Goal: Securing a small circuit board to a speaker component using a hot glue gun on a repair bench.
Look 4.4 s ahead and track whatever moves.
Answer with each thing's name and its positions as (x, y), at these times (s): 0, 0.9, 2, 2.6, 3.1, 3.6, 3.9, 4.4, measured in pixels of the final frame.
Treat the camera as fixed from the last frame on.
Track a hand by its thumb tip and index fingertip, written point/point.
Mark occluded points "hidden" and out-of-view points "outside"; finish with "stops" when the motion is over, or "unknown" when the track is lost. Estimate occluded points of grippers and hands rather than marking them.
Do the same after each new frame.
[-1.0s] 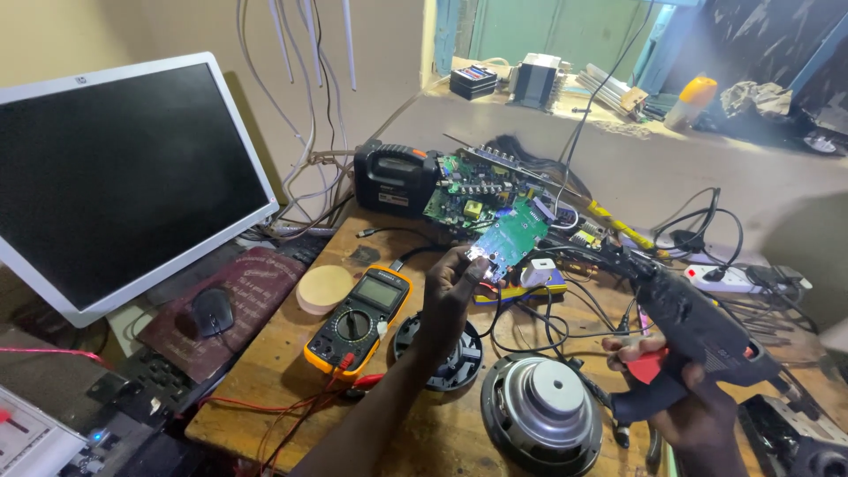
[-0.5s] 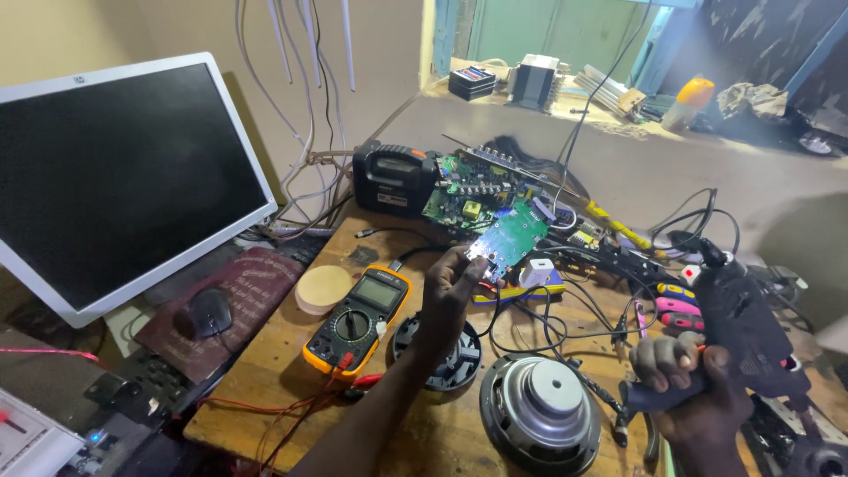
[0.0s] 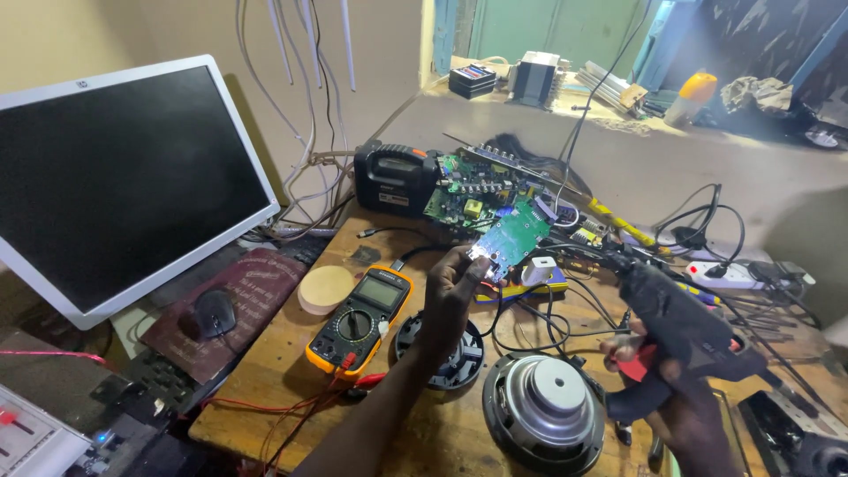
black hot glue gun: (678, 334) (667, 339) (698, 344) (682, 338) (684, 340) (650, 335) (613, 337) (603, 336)
right hand: (671, 363)/(636, 327) (658, 370)/(628, 356) (686, 378)/(660, 379) (669, 370)/(644, 356) (668, 370)/(645, 367) (616, 374)/(599, 333) (588, 363)/(586, 358) (581, 364)/(580, 354)

